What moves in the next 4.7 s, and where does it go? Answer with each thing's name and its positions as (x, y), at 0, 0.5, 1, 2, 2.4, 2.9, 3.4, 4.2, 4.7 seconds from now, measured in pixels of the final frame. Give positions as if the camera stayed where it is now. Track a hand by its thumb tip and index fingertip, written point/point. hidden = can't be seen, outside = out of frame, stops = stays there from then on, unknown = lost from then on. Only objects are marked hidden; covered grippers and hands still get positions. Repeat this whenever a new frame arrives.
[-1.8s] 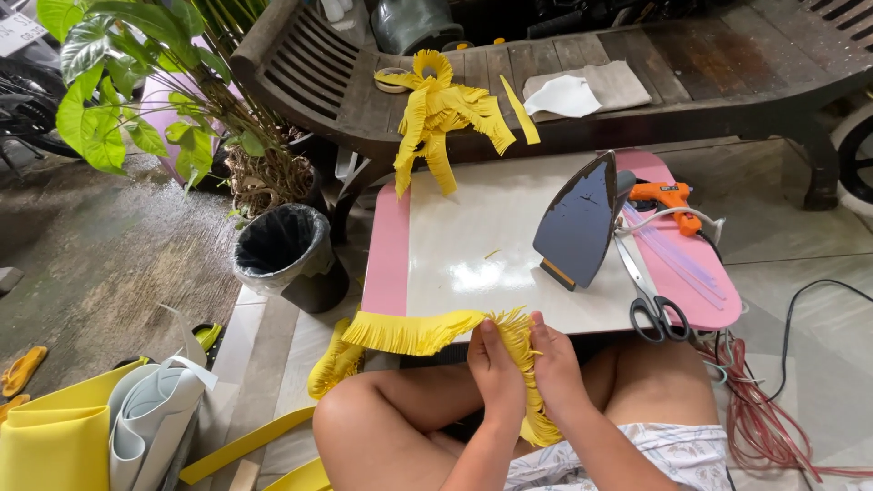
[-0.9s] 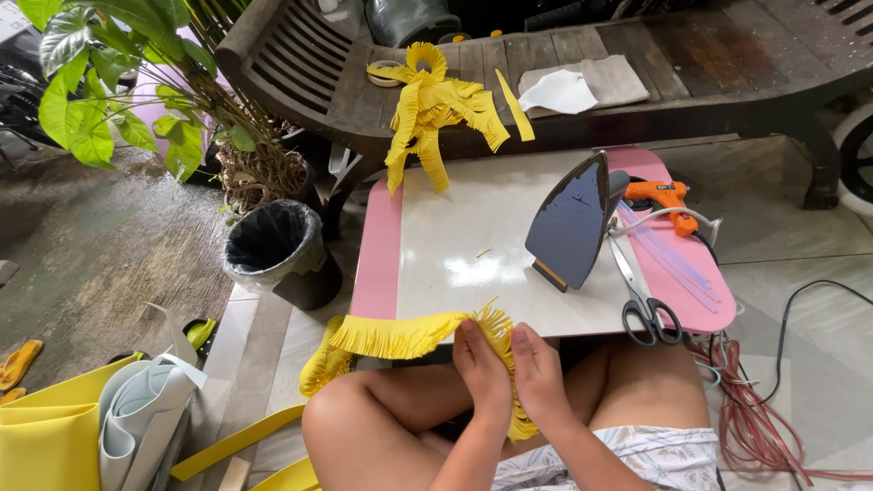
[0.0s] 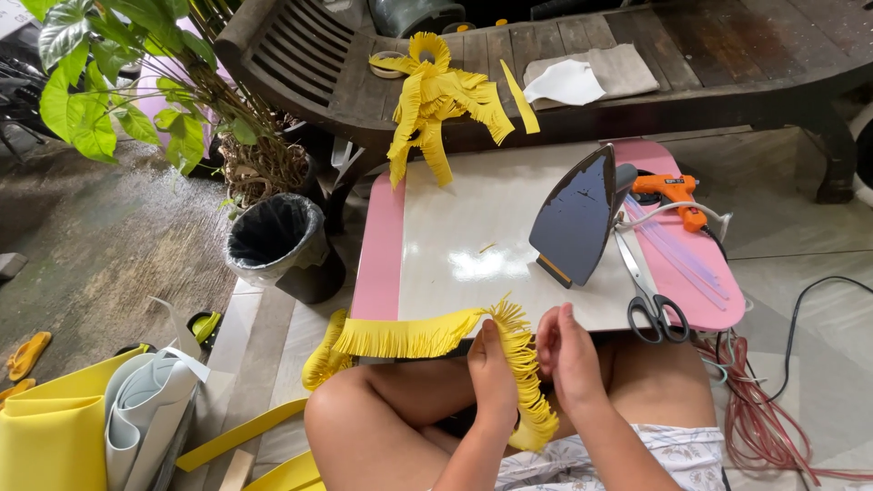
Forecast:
long yellow fringed foam strip: (457, 325) (451, 332) (445, 332) (448, 337) (441, 334) (435, 327) (451, 330) (442, 331) (449, 317)
left hand: (486, 323)/(510, 341) (497, 336)/(510, 342) (477, 323)/(498, 324) (467, 333)/(492, 341) (451, 334)/(478, 334) (454, 329)/(481, 335) (477, 333)/(499, 346) (447, 334)/(476, 328) (455, 341)/(483, 345)
right hand: (572, 305)/(543, 339) (512, 332)/(502, 353) (530, 316)/(509, 344) (525, 323)/(527, 364) (526, 339)/(494, 358) (496, 376)/(504, 362) (487, 358)/(493, 341) (552, 318)/(522, 345) (490, 369)/(492, 356)

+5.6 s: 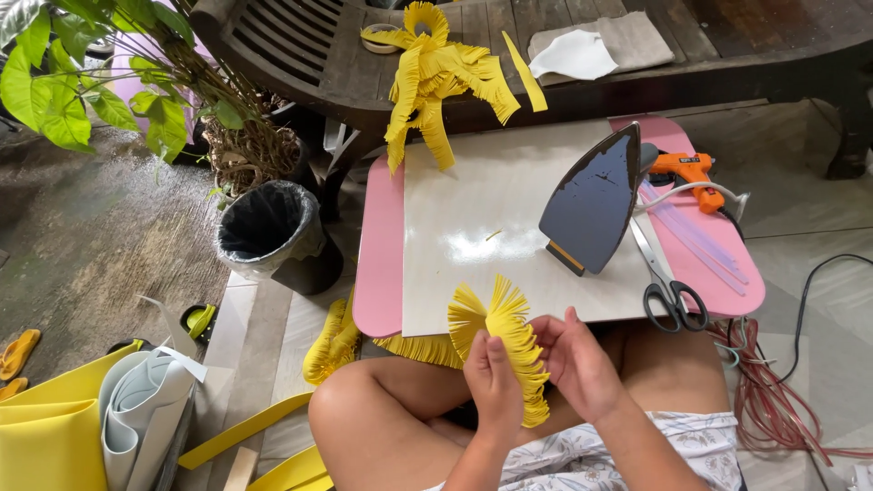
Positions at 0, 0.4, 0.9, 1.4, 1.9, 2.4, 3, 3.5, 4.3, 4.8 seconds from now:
long yellow fringed foam strip: (488, 314) (490, 315) (500, 326) (501, 327) (495, 321) (488, 329) (481, 329) (485, 327) (520, 320) (520, 324)
left hand: (494, 340)/(506, 361) (518, 356)/(525, 375) (511, 353)/(513, 358) (495, 346)/(509, 356) (509, 352)/(519, 366) (466, 339)/(492, 336) (459, 342)/(485, 337) (466, 342)/(485, 345) (555, 362)/(551, 341) (554, 356)/(554, 337)
right hand: (571, 309)/(525, 330) (547, 327)/(519, 339) (515, 366)/(510, 342) (526, 379)/(509, 333) (551, 325)/(537, 365) (584, 307)/(540, 337) (530, 343)/(514, 389) (557, 329)/(541, 355) (570, 357)/(574, 339) (569, 359)/(570, 347)

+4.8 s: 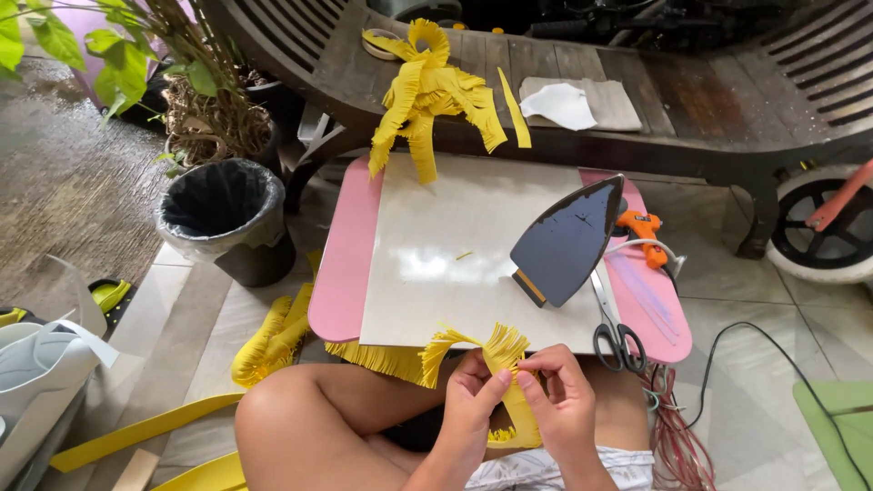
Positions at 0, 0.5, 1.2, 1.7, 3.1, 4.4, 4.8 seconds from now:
long yellow fringed foam strip: (477, 342) (467, 348) (450, 368) (448, 328) (468, 287) (461, 306) (466, 309)
left hand: (506, 377)/(507, 359) (499, 382)/(501, 364) (487, 370)/(476, 322) (399, 344)/(362, 288) (335, 241)/(345, 245) (504, 379)/(507, 371) (498, 377)/(487, 351)
right hand: (519, 381)/(522, 370) (514, 386)/(513, 374) (516, 372)/(514, 360) (551, 347)/(544, 343) (632, 378)/(638, 366) (514, 385)/(526, 374) (561, 367)/(545, 358)

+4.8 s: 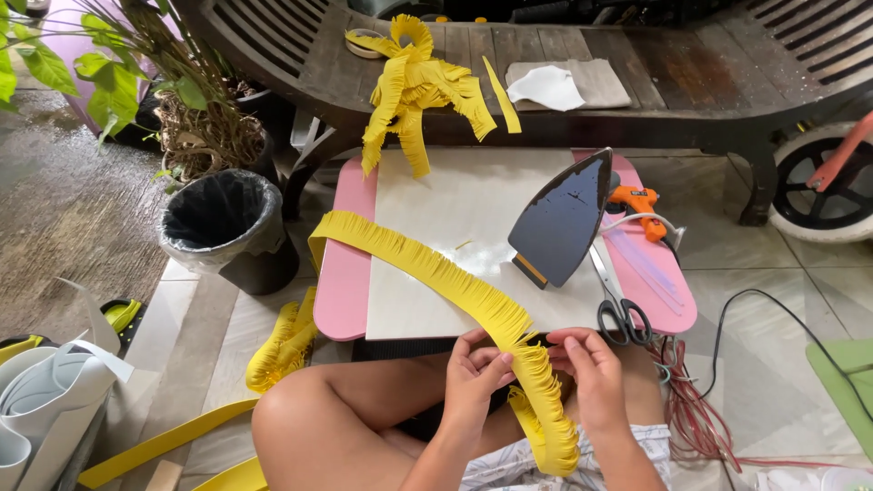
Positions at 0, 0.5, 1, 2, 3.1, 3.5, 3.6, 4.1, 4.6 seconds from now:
left hand: (506, 358)/(494, 335) (509, 364)/(509, 352) (511, 367)/(508, 357) (508, 364)/(510, 358) (508, 353)/(512, 350) (504, 348)/(507, 346) (505, 349)/(507, 345) (505, 353)/(507, 349) (479, 323)/(480, 313)
right hand: (568, 343)/(552, 336) (541, 361)/(537, 353) (524, 370)/(528, 359) (531, 353)/(526, 348) (556, 343)/(550, 342) (541, 361)/(535, 353) (541, 362)/(533, 355) (532, 361)/(525, 356) (538, 358)/(538, 348)

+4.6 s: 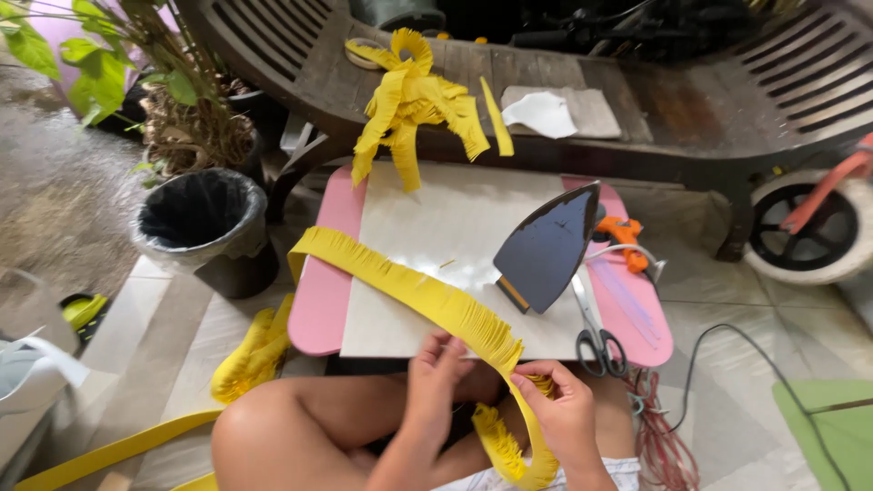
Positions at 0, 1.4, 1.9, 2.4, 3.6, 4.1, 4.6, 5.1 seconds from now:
long yellow fringed foam strip: (457, 311) (468, 242) (466, 244) (464, 244) (460, 246) (462, 254) stops
left hand: (459, 344)/(461, 333) (458, 258)/(452, 254) (458, 259)/(451, 257) (455, 258)/(450, 257) (478, 276)/(460, 276) stops
right hand: (516, 383)/(517, 373) (530, 321)/(541, 327) (528, 319)/(544, 325) (526, 316)/(538, 320) (524, 314)/(540, 321) (523, 316)/(541, 321) (521, 321)/(538, 322) (534, 326)/(549, 325)

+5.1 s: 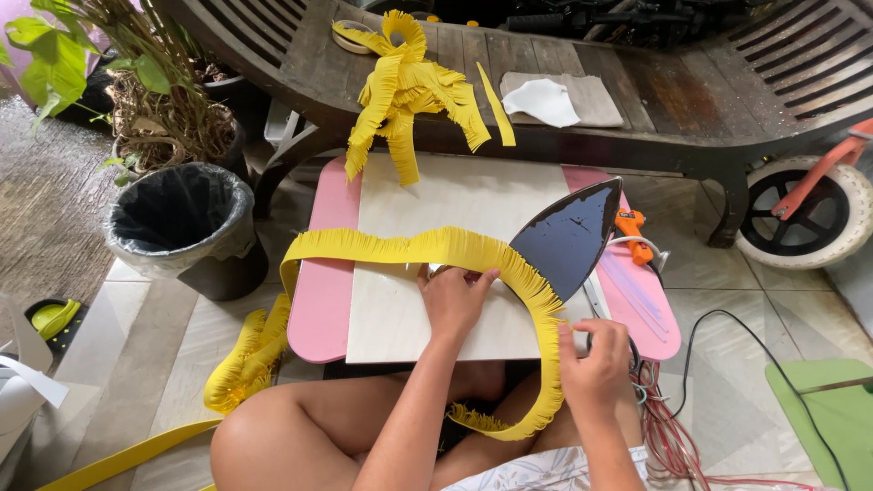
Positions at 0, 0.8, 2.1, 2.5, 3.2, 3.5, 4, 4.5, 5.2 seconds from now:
black-handled scissors: (600, 311) (630, 342) (618, 389) (617, 390) (616, 388) (616, 389) (616, 388) (606, 383) (551, 331)
right hand: (561, 328)/(578, 327) (636, 370)/(637, 350) (629, 418)/(621, 393) (627, 423)/(620, 397) (627, 420)/(618, 394) (627, 420)/(619, 394) (627, 413)/(619, 391) (627, 416)/(617, 388) (566, 352)/(565, 340)

